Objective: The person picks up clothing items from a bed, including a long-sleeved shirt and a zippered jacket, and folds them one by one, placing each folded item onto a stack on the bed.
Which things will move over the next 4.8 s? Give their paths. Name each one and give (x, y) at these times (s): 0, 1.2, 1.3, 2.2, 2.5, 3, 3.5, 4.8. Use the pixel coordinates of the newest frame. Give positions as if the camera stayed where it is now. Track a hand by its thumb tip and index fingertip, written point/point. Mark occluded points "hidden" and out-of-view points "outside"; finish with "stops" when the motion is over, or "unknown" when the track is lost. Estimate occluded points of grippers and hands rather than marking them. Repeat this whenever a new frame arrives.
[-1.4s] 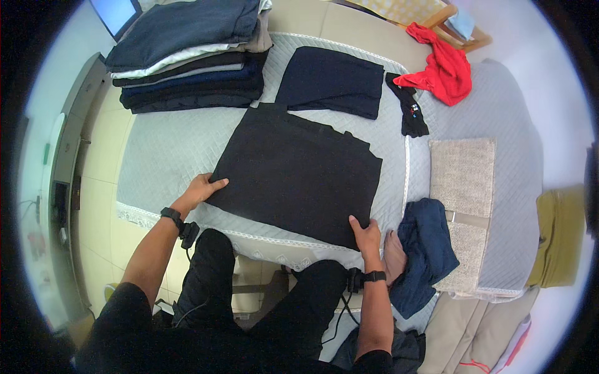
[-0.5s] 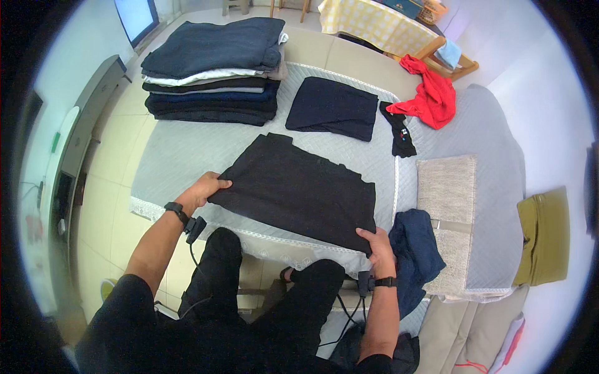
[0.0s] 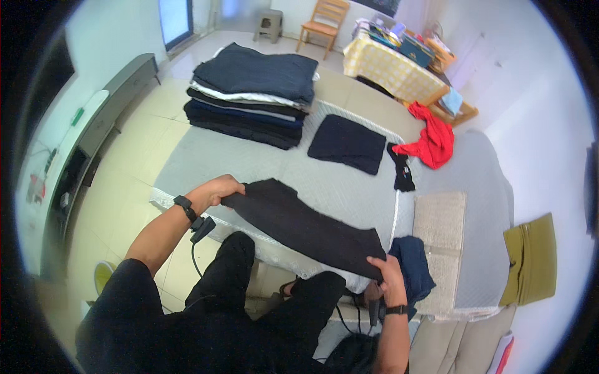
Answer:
folded black trousers: (304, 229) (308, 55) (300, 37) (257, 69) (256, 72) (255, 72) (255, 75) (261, 74)
left hand: (244, 189)/(243, 194) (240, 13)/(238, 17) (237, 1)/(235, 4) (196, 62)/(196, 65) (192, 73)/(190, 71) (224, 72)/(222, 61) (223, 75)/(219, 66) (219, 76)/(215, 63)
right hand: (369, 258)/(367, 254) (395, 51)/(392, 53) (383, 33)/(381, 35) (302, 84)/(303, 86) (302, 93)/(306, 94) (275, 84)/(286, 71) (279, 87)/(292, 75) (298, 97)/(307, 89)

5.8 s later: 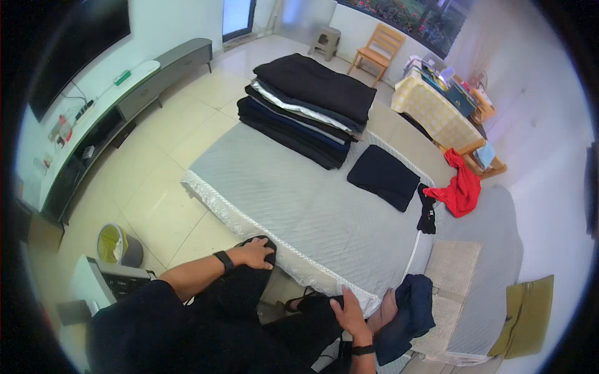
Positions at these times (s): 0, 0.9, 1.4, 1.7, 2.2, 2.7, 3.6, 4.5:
navy fleece pants: (409, 316) (409, 316) (409, 316) (409, 316) (400, 314) (398, 315) (447, 301) (474, 204)
left hand: (267, 265)/(270, 247) (268, 272)/(277, 249) (263, 268)/(273, 246) (259, 266)/(271, 244) (260, 267)/(273, 245) (263, 269)/(275, 247) (264, 271)/(274, 247) (295, 253)/(288, 219)
right hand: (329, 300)/(341, 285) (312, 320)/(347, 309) (309, 317)/(344, 307) (322, 322)/(347, 308) (392, 338)/(407, 340) (415, 320)/(426, 326) (528, 283)/(524, 282) unknown

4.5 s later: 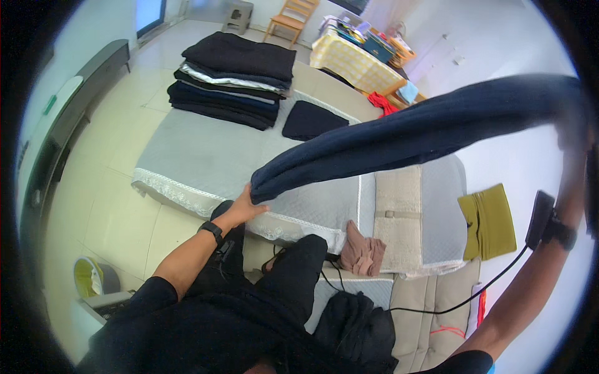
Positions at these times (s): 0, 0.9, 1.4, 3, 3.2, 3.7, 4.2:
navy fleece pants: (412, 136) (439, 206) (433, 211) (279, 243) (277, 242) (266, 238) (282, 242)
left hand: (266, 209)/(251, 182) (289, 222)/(288, 223) (283, 220)/(283, 227) (197, 229)/(201, 224) (191, 224)/(195, 217) (184, 212)/(193, 201) (246, 202)/(251, 197)

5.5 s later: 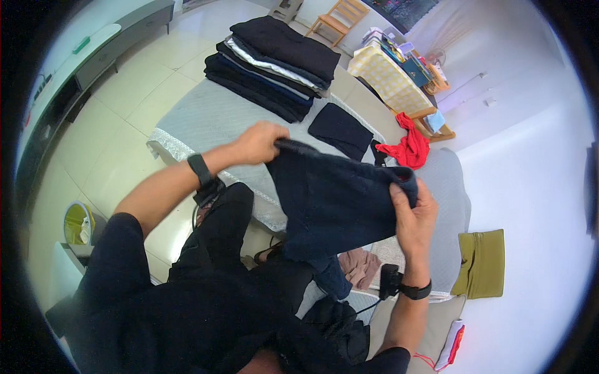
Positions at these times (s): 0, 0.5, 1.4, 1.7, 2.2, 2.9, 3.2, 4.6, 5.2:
navy fleece pants: (328, 208) (399, 167) (408, 114) (403, 116) (417, 124) (438, 146) (460, 151) (434, 167) (425, 171)
left hand: (276, 147)/(283, 141) (360, 29)/(353, 27) outside outside outside outside unknown
right hand: (392, 187)/(393, 183) (534, 159)/(531, 149) (556, 131)/(547, 124) (558, 138)/(550, 132) (577, 166)/(568, 149) (585, 184)/(588, 171) unknown

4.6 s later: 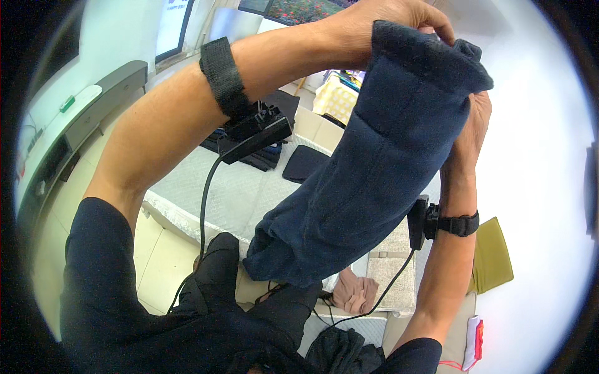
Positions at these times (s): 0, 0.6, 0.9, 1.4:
navy fleece pants: (365, 178) (360, 184) (341, 166) (338, 166)
left hand: (458, 56)/(452, 61) (387, 116)/(370, 95) (365, 75)/(362, 64) (394, 57)/(394, 49)
right hand: (465, 73)/(448, 59) (456, 86)/(440, 85) (453, 90)/(442, 83) (462, 105)/(452, 85)

